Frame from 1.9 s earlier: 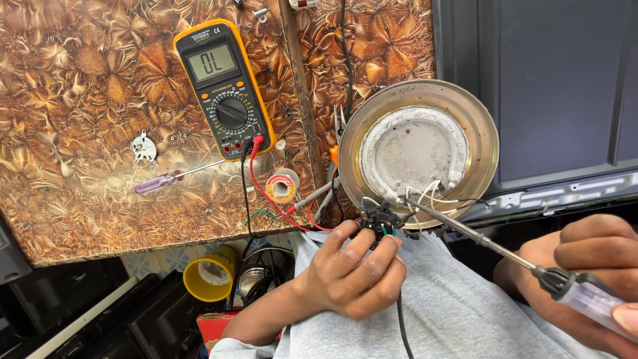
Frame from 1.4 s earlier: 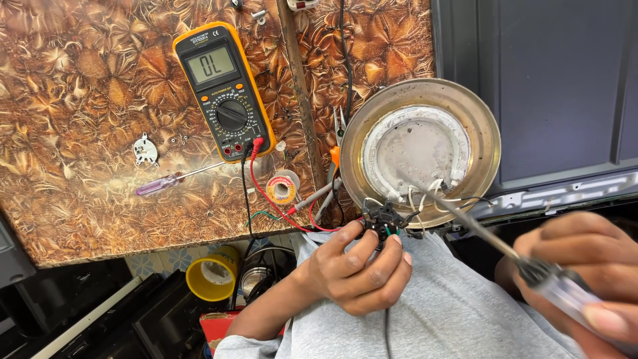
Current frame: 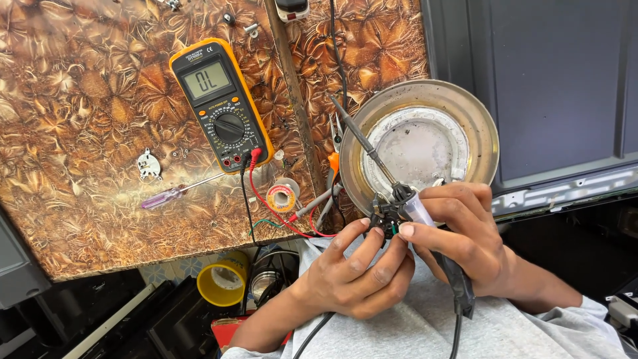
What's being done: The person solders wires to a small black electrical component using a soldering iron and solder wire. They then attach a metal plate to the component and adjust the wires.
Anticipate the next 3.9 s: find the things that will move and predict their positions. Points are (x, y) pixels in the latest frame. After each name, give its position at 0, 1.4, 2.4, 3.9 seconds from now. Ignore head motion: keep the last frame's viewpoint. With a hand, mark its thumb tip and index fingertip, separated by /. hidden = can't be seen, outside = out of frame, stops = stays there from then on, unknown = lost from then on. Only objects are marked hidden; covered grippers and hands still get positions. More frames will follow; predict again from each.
soldering iron: (410, 202) (406, 200) (540, 317) (514, 322)
left hand: (399, 272)/(407, 255) (399, 268)/(403, 253) (401, 251)/(403, 252) (397, 256)/(400, 254)
right hand: (411, 228)/(410, 227) (417, 224)/(407, 224) (574, 310)/(567, 322) (530, 306)/(553, 316)

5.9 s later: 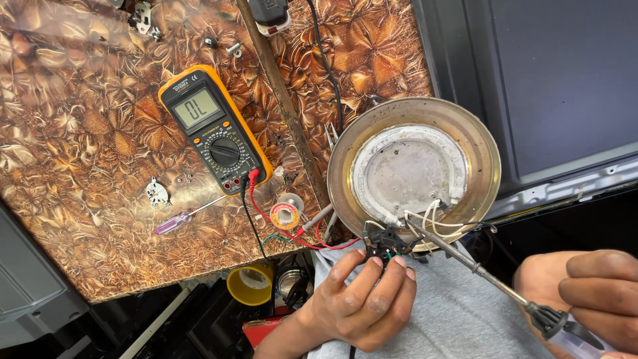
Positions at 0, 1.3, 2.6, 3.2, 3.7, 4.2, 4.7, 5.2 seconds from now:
soldering iron: (556, 325) (442, 244) (393, 238) (390, 234) (388, 232) (384, 237) (385, 236) (388, 232)
black electrical component with wires: (387, 243) (391, 252) (382, 255) (384, 255) (381, 253) (375, 256) (378, 252) (382, 249)
left hand: (410, 274)/(409, 277) (402, 290)/(392, 287) (386, 287)/(388, 278) (384, 289)/(389, 280) (388, 288)/(388, 281) (384, 281)/(388, 273) (378, 283)/(387, 270) (383, 273)/(391, 268)
right hand: (627, 327)/(595, 330) (463, 283)/(447, 275) (436, 283)/(397, 262) (441, 274)/(399, 260) (413, 271)/(395, 263) (420, 280)/(391, 265) (421, 276)/(392, 265) (419, 270)/(397, 260)

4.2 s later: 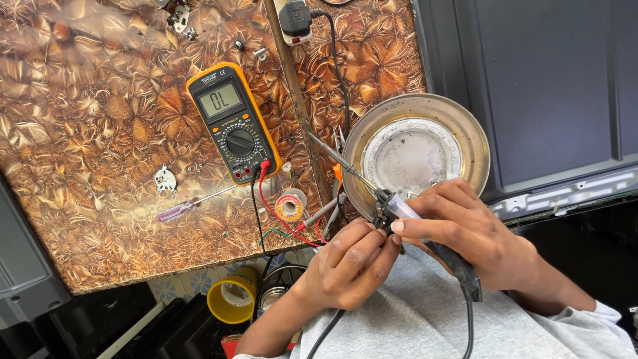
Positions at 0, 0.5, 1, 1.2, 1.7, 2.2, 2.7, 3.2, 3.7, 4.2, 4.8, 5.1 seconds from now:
soldering iron: (395, 203) (397, 204) (401, 198) (403, 197) (399, 196) (411, 193) (420, 194) (415, 194) (428, 213) (351, 254) (33, 140) (68, 41)
black electrical component with wires: (385, 222) (387, 220) (391, 217) (392, 216) (392, 222) (395, 217) (398, 215) (396, 215) (413, 219) (414, 226) (415, 234) (415, 234)
round metal kettle heating base: (416, 161) (416, 161) (416, 161) (416, 161) (416, 161) (416, 161) (416, 161) (416, 161) (430, 149) (435, 158) stops
left hand: (392, 245)/(396, 237) (387, 247)/(395, 236) (391, 240)/(399, 233) (387, 246)/(400, 234) (386, 246)/(385, 240) (391, 245)/(401, 234) (392, 243)/(406, 229) (395, 247)/(404, 230) (408, 247)/(415, 230) (427, 317)/(390, 312) (128, 115)/(141, 143) (121, 33)/(126, 65)
right hand: (425, 242)/(401, 227) (426, 239)/(401, 227) (424, 235)/(406, 222) (416, 234)/(407, 222) (417, 238)/(402, 220) (417, 234)/(410, 215) (434, 235)/(419, 217) (419, 234)/(412, 218) (428, 255)/(429, 227) (396, 286)/(361, 254) (482, 247)/(509, 237) (504, 249)/(539, 234)

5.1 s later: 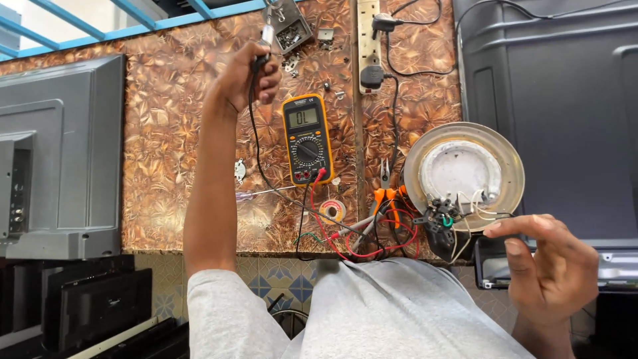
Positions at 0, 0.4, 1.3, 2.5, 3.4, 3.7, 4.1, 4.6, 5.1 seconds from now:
soldering iron: (265, 42) (268, 51) (263, 29) stops
small round metal plate: (239, 171) (237, 171) (232, 172) (460, 215) (463, 211) (492, 209) (477, 222) (466, 221) (463, 219)
left hand: (270, 55)/(265, 73) (264, 42)/(280, 64) (230, 175)/(231, 173) (435, 237)/(420, 197) (431, 226)/(425, 216) (433, 229)/(426, 219) (438, 232)/(430, 221) (441, 235)/(434, 223) (441, 236)/(434, 224)
right hand: (513, 242)/(540, 226) (507, 239)/(521, 219) (544, 215)/(550, 205) (475, 200)/(476, 189) (480, 192)/(466, 183) (503, 187)/(484, 183) (485, 201)/(465, 199) (475, 199)/(451, 196) (471, 195)/(456, 192)

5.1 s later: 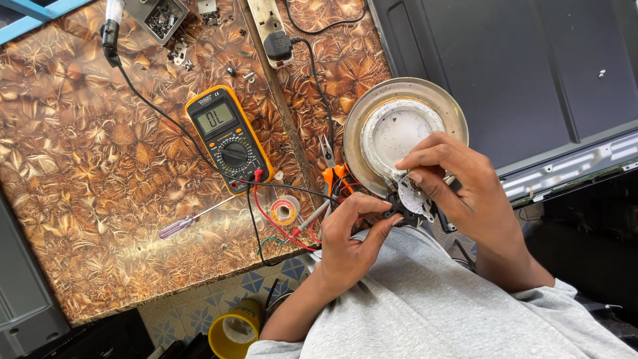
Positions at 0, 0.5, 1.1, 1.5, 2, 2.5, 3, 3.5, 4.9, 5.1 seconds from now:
small round metal plate: (414, 195) (414, 194) (408, 193) (391, 183) (392, 184) (408, 193) (408, 191) (452, 163) (417, 184) (415, 191)
left hand: (397, 217)/(387, 207) (399, 218)/(386, 210) (395, 214)/(382, 205) (375, 203)/(365, 199) (376, 204)/(365, 198) (384, 208)/(375, 202) (386, 207)/(376, 203) (382, 207)/(373, 202) (397, 217)/(384, 208) (395, 218)/(383, 209)
right hand: (415, 170)/(400, 168) (416, 171)/(405, 167) (415, 174)/(404, 169) (424, 179)/(407, 176) (430, 189)/(407, 184) (428, 233)/(397, 192) (406, 212)/(403, 182) (465, 166)/(467, 137) (401, 165)/(397, 167) (404, 168)/(394, 172)

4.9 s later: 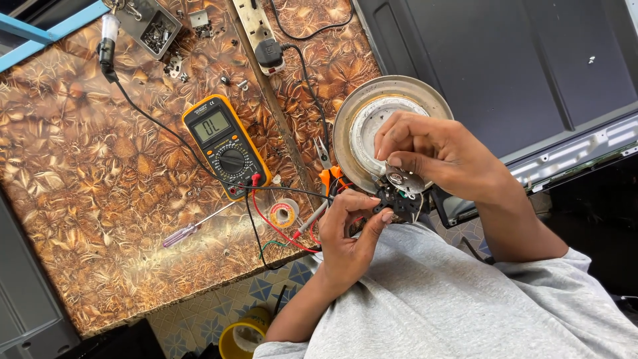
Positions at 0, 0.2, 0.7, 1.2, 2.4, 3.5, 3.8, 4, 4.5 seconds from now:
black electrical component with wires: (398, 201) (394, 202) (394, 203) (391, 205) (396, 199) (400, 200) (381, 194) (380, 192) (374, 183)
small round metal plate: (405, 178) (403, 185) (408, 189) (398, 194) (410, 201) (385, 196) (376, 187) (375, 180) (375, 166)
left hand: (388, 212)/(376, 204) (387, 213)/(375, 205) (389, 214)/(376, 206) (389, 214)/(375, 206) (385, 221)/(389, 216) (377, 204)/(361, 186) (359, 182)/(349, 166) (351, 172)/(354, 161) (373, 191)/(371, 159)
right hand: (389, 160)/(384, 162) (390, 163)/(382, 168) (394, 166)/(384, 169) (387, 169)/(373, 175) (424, 187)/(402, 182) (406, 197)/(386, 176) (393, 201)/(385, 177) (391, 193)/(380, 168) (384, 191)/(382, 157)

